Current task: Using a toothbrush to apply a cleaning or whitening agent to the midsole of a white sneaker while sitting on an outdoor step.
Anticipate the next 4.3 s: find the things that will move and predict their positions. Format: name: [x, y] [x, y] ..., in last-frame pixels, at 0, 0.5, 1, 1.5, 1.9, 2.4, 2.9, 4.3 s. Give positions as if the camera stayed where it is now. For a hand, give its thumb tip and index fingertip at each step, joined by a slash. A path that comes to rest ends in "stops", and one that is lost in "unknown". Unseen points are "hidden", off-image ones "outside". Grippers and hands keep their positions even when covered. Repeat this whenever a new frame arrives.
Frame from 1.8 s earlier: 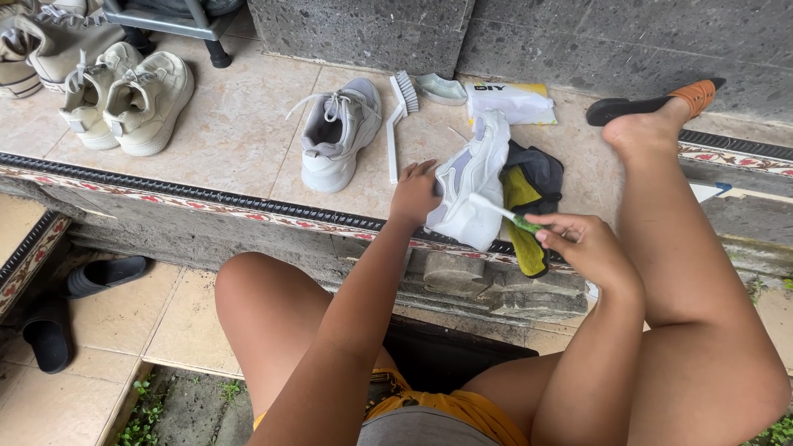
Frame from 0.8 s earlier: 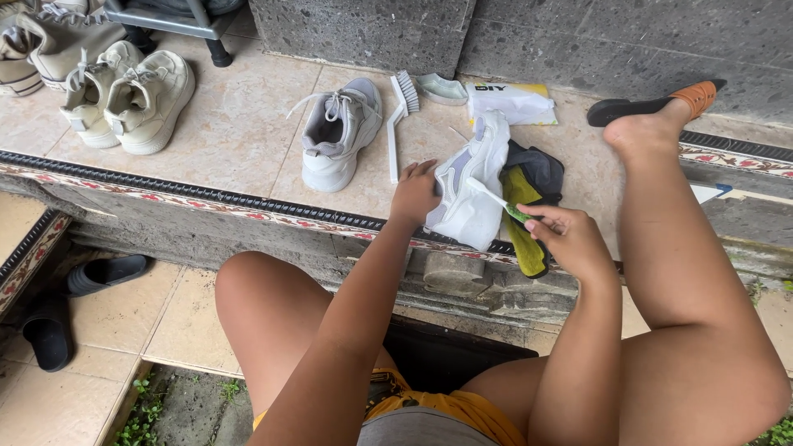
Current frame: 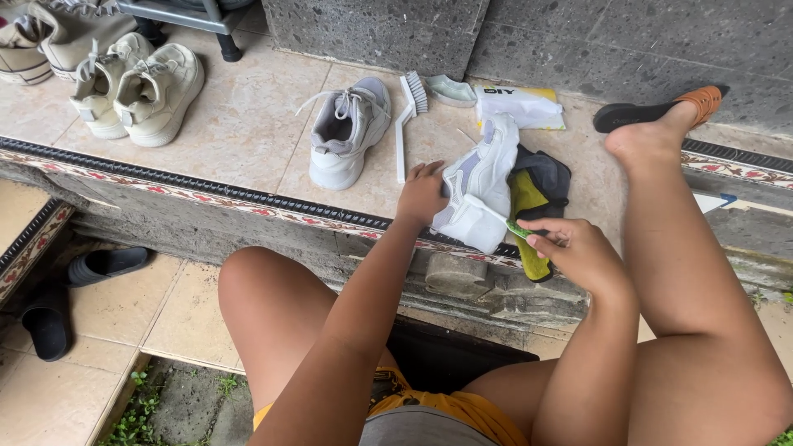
green and white toothbrush: [508, 224] [499, 216] [515, 182] [515, 204] [518, 171] [518, 190] [527, 145] [529, 171]
right hand: [531, 240]/[521, 227] [524, 233]/[512, 220] [531, 208]/[526, 192] [538, 224]/[530, 210] [533, 196]/[530, 179] [539, 210]/[533, 196] [546, 166]/[541, 153] [541, 195]/[541, 183]

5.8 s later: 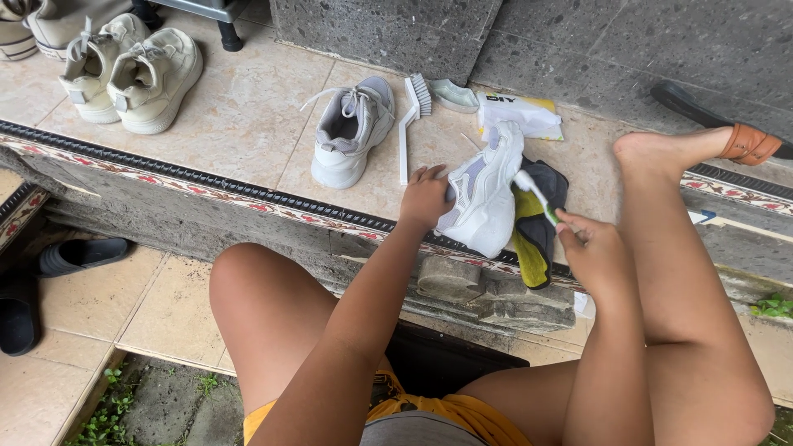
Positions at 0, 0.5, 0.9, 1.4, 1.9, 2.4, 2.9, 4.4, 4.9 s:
green and white toothbrush: [546, 208] [525, 133] [521, 152] [513, 181] [515, 214] [547, 209] [527, 202] [551, 132] [553, 199]
right hand: [566, 234]/[557, 216] [540, 144]/[529, 135] [534, 167]/[528, 157] [526, 201]/[522, 190] [527, 233]/[520, 225] [566, 233]/[553, 216] [551, 218]/[540, 202] [571, 143]/[560, 132] [572, 223]/[557, 207]

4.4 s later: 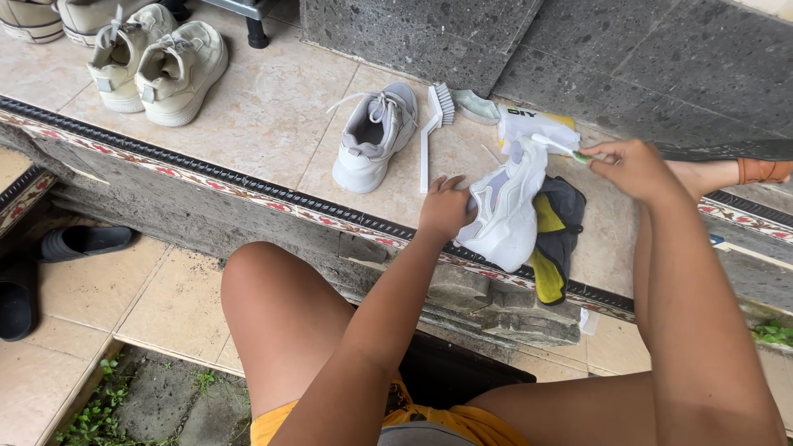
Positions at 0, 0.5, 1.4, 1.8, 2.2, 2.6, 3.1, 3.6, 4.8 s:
green and white toothbrush: [571, 152] [570, 219] [558, 235] [622, 195] [589, 208] [551, 233] [561, 240] [563, 238] [570, 246]
left hand: [477, 207]/[467, 207] [473, 209]/[467, 201] [473, 209]/[466, 201] [471, 208]/[466, 199] [468, 205]/[463, 190] stops
right hand: [590, 164]/[580, 153] [588, 245]/[573, 227] [578, 255]/[572, 244] [646, 209]/[665, 199] [627, 227]/[617, 219] [585, 226]/[598, 222] [601, 236]/[612, 239] [603, 239]/[613, 241] [605, 236]/[620, 232]

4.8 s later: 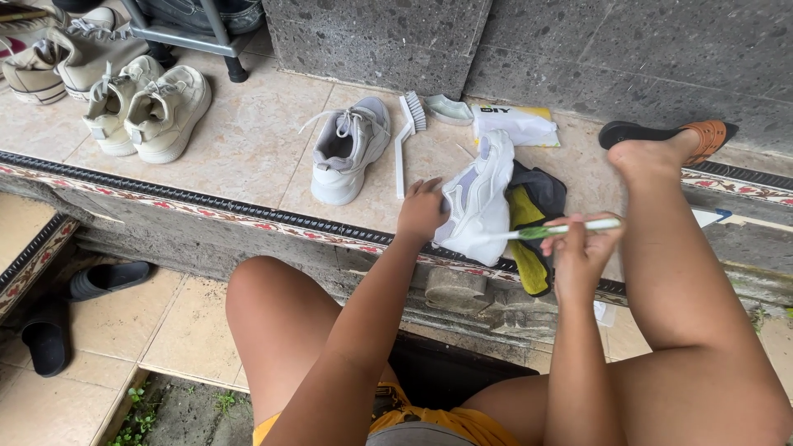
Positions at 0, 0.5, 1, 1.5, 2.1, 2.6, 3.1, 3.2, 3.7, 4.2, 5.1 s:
green and white toothbrush: [545, 232] [544, 236] [561, 226] [563, 225] [537, 238] [581, 233] [575, 226] [569, 225] stops
right hand: [578, 218]/[591, 213] [577, 216]/[588, 215] [603, 220]/[615, 219] [605, 220]/[614, 217] [571, 223]/[577, 219] [625, 220]/[629, 231] [589, 217]/[619, 221] [582, 216]/[612, 219] stops

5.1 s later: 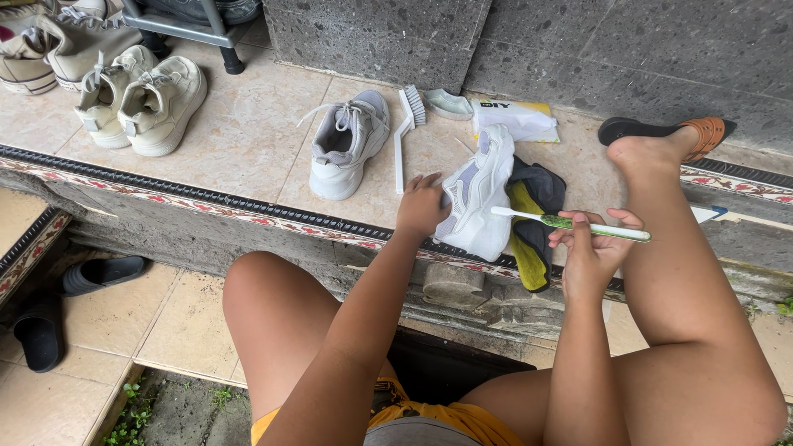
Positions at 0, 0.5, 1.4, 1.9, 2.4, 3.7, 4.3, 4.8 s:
green and white toothbrush: [567, 223] [571, 223] [571, 229] [576, 224] [573, 229] [516, 236] [559, 241] [537, 238]
right hand: [580, 214]/[614, 211] [584, 214]/[618, 212] [590, 216]/[613, 215] [602, 214]/[626, 207] [599, 216]/[620, 204] [526, 229]/[543, 205] [574, 228]/[585, 208] [546, 229]/[561, 204]

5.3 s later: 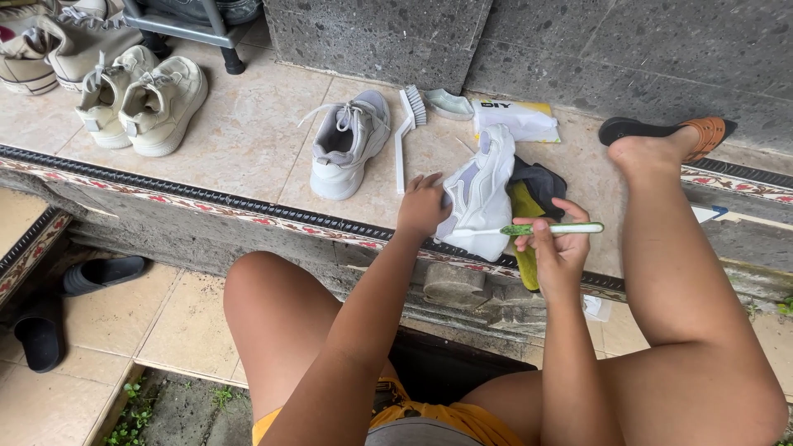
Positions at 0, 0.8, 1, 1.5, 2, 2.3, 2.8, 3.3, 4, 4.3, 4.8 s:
green and white toothbrush: [527, 229] [529, 229] [519, 233] [544, 222] [550, 219] [544, 225] [561, 230] [571, 220] [570, 227] [570, 238] [564, 236]
right hand: [542, 223]/[556, 204] [543, 220]/[555, 205] [528, 225]/[540, 211] [563, 214]/[574, 209] [568, 214]/[586, 207] [563, 214]/[578, 207] [582, 215]/[609, 200] [592, 214]/[620, 204] [597, 218]/[606, 213] [597, 218]/[604, 207] [589, 222]/[596, 211]

